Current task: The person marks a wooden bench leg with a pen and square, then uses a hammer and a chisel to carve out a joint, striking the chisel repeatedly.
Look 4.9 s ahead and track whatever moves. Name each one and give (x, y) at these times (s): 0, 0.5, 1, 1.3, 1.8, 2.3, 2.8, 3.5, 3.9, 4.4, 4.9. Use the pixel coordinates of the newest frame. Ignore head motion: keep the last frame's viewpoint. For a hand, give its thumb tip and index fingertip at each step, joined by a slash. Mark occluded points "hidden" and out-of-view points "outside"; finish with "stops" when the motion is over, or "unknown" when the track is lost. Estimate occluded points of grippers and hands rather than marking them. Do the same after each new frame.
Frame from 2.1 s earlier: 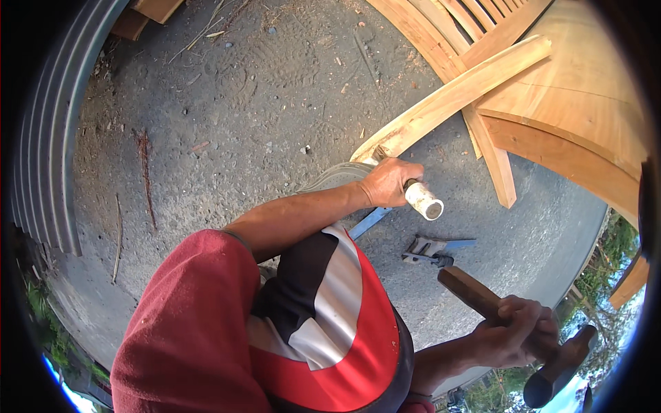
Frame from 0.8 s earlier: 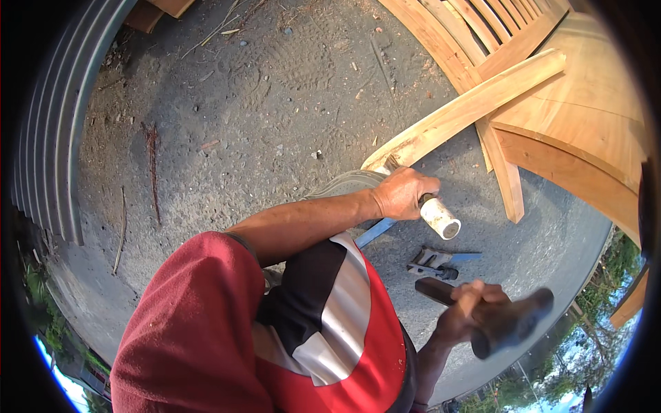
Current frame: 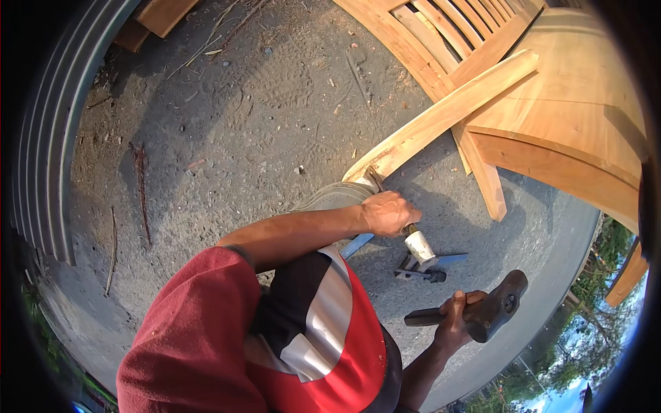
sledge hammer with wooden handle: (483, 308) (481, 320) (428, 256) (423, 246) (462, 298) (522, 371) (518, 368) (471, 304) (504, 321) (528, 328) (524, 323)
chisel with white-capped handle: (409, 229) (398, 212) (389, 204) (399, 208) (398, 220) (401, 211) (398, 205) (399, 214) (406, 213) (413, 214) (412, 208)
left hand: (405, 226)/(407, 218) (409, 219)/(399, 210) (405, 211)/(393, 204) (413, 211)/(401, 202) (398, 227)/(401, 215) (411, 217)/(403, 208) (408, 211)/(400, 202) (403, 223)/(404, 211) (407, 221)/(409, 208) (407, 219)/(412, 209) (408, 216)/(412, 204)
right hand: (459, 293)/(469, 301) (458, 303)/(470, 311) (434, 261)/(439, 270) (435, 268)/(442, 268) (438, 289)/(446, 293) (516, 326)/(515, 340) (497, 301)/(492, 314) (452, 292)/(462, 297) (482, 297)/(492, 305) (510, 302)/(517, 313) (501, 298)/(511, 308)

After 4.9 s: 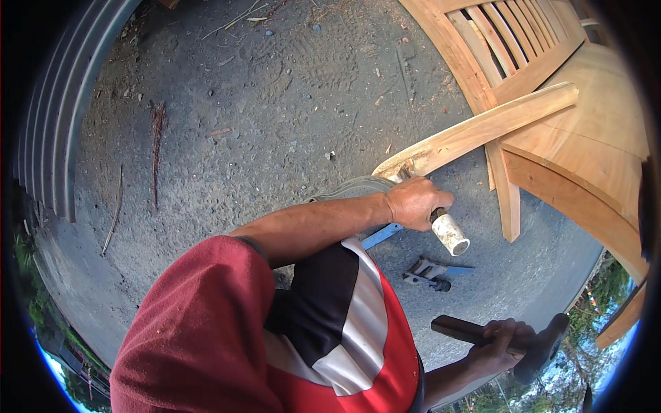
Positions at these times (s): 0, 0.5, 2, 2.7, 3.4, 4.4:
sledge hammer with wooden handle: (527, 347) (528, 345) (516, 342) (522, 362) (450, 267) (465, 308)
chisel with white-capped handle: (439, 216) (435, 211) (425, 226) (439, 211) (429, 204) (431, 225)
left hand: (433, 222)/(440, 211) (433, 220)/(437, 209) (436, 229)/(430, 220) (438, 221)/(440, 207) (443, 213)/(432, 203) (432, 229)/(432, 216)
right hand: (511, 320)/(517, 331) (517, 321)/(520, 332) (504, 322)/(510, 328) (516, 334)/(519, 341) (445, 279)/(459, 277) (451, 296)/(457, 308)

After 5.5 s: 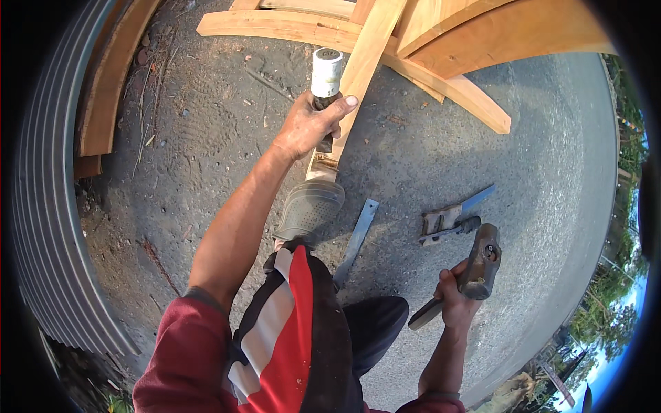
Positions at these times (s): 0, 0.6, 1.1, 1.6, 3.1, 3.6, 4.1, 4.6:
sledge hammer with wooden handle: (473, 275) (483, 104) (462, 92) (448, 104) (400, 71) (464, 140) (468, 100) (456, 103)
chisel with white-capped handle: (325, 100) (355, 96) (348, 98) (361, 101) (357, 109) (345, 93) stops
left hand: (357, 97)/(343, 111) (377, 105)/(360, 108) (367, 106)/(355, 108) (382, 114)/(369, 108) (373, 116)/(350, 111) (377, 98)/(362, 109) (372, 102)/(353, 106) (368, 104)/(354, 106)
right hand: (444, 271)/(455, 269) (460, 112)/(466, 97) (413, 59)/(414, 46) (401, 72)/(404, 68) (416, 81)/(412, 79) (423, 82)/(430, 74) (408, 27)/(409, 21) (412, 75)/(418, 75)

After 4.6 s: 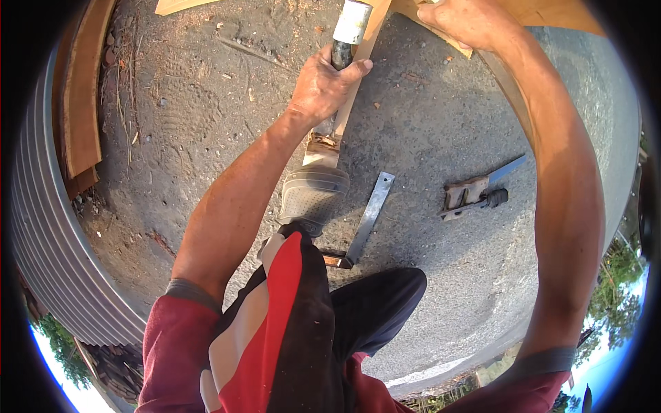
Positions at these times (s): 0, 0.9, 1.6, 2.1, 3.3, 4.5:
sledge hammer with wooden handle: (496, 70) (535, 231) (441, 220) (477, 299) (472, 266) (435, 259)
chisel with white-capped handle: (342, 55) (381, 175) (370, 162) (339, 162) (271, 99) (281, 145)
left hand: (376, 65)/(359, 66) (398, 176)/(374, 168) (378, 170)/(365, 158) (368, 164)/(349, 162) (312, 86)/(304, 100) (319, 136)/(311, 140)
right hand: (435, 28)/(443, 27) (509, 231)/(528, 204) (437, 221)/(447, 222) (452, 283)/(477, 273) (442, 270)/(450, 271) (417, 275)/(438, 256)

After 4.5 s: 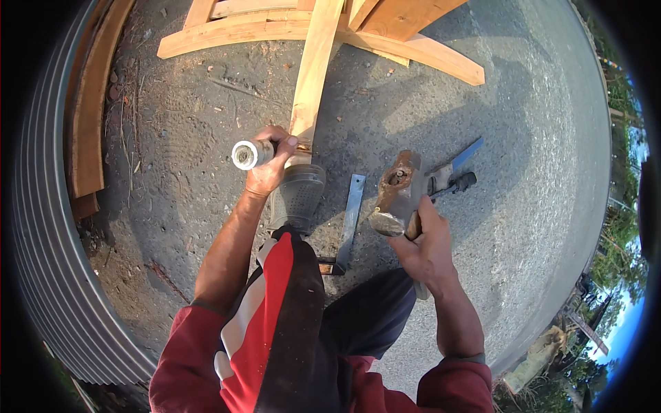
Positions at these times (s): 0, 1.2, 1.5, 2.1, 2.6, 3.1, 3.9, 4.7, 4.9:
sledge hammer with wooden handle: (404, 210) (300, 283) (345, 264) (361, 261) (355, 258) (348, 98) (397, 29) (385, 27) (394, 45)
chisel with white-capped handle: (266, 151) (251, 136) (248, 146) (222, 145) (257, 179) (280, 78) (293, 79) (292, 81) (296, 87)
left hand: (295, 140)/(289, 145) (275, 122)/(268, 131) (274, 132)/(269, 142) (248, 125)/(245, 137) (285, 158)/(280, 162) (305, 88)/(296, 98) (319, 78)/(302, 82) (317, 84)/(300, 89) (318, 89)/(306, 89)
right hand: (393, 227)/(406, 206) (320, 282)/(325, 269) (351, 280)/(361, 262) (365, 280)/(376, 262) (361, 275)/(371, 258) (361, 123)/(372, 106) outside (319, 29)/(326, 21) outside

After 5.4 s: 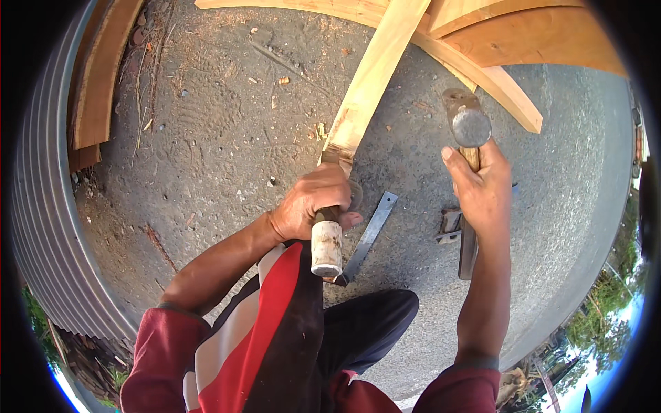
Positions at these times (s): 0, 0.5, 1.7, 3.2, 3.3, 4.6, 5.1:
sledge hammer with wooden handle: (470, 150) (455, 227) (330, 288) (437, 162) (437, 162) (464, 182) (474, 226)
chisel with white-capped handle: (327, 216) (313, 152) hidden (297, 136) (298, 136) hidden (319, 117)
left hand: (357, 218)/(341, 210) (347, 155)/(337, 159) (318, 137)/(312, 144) (335, 135)/(324, 142) (335, 134)/(324, 141) (352, 147)/(347, 147) (355, 120)/(342, 129)
right hand: (449, 151)/(456, 142) (441, 227)/(450, 219) (366, 278)/(389, 243) (432, 217)/(468, 186) (431, 217)/(468, 190) (456, 247)/(483, 205) (456, 241)/(478, 232)

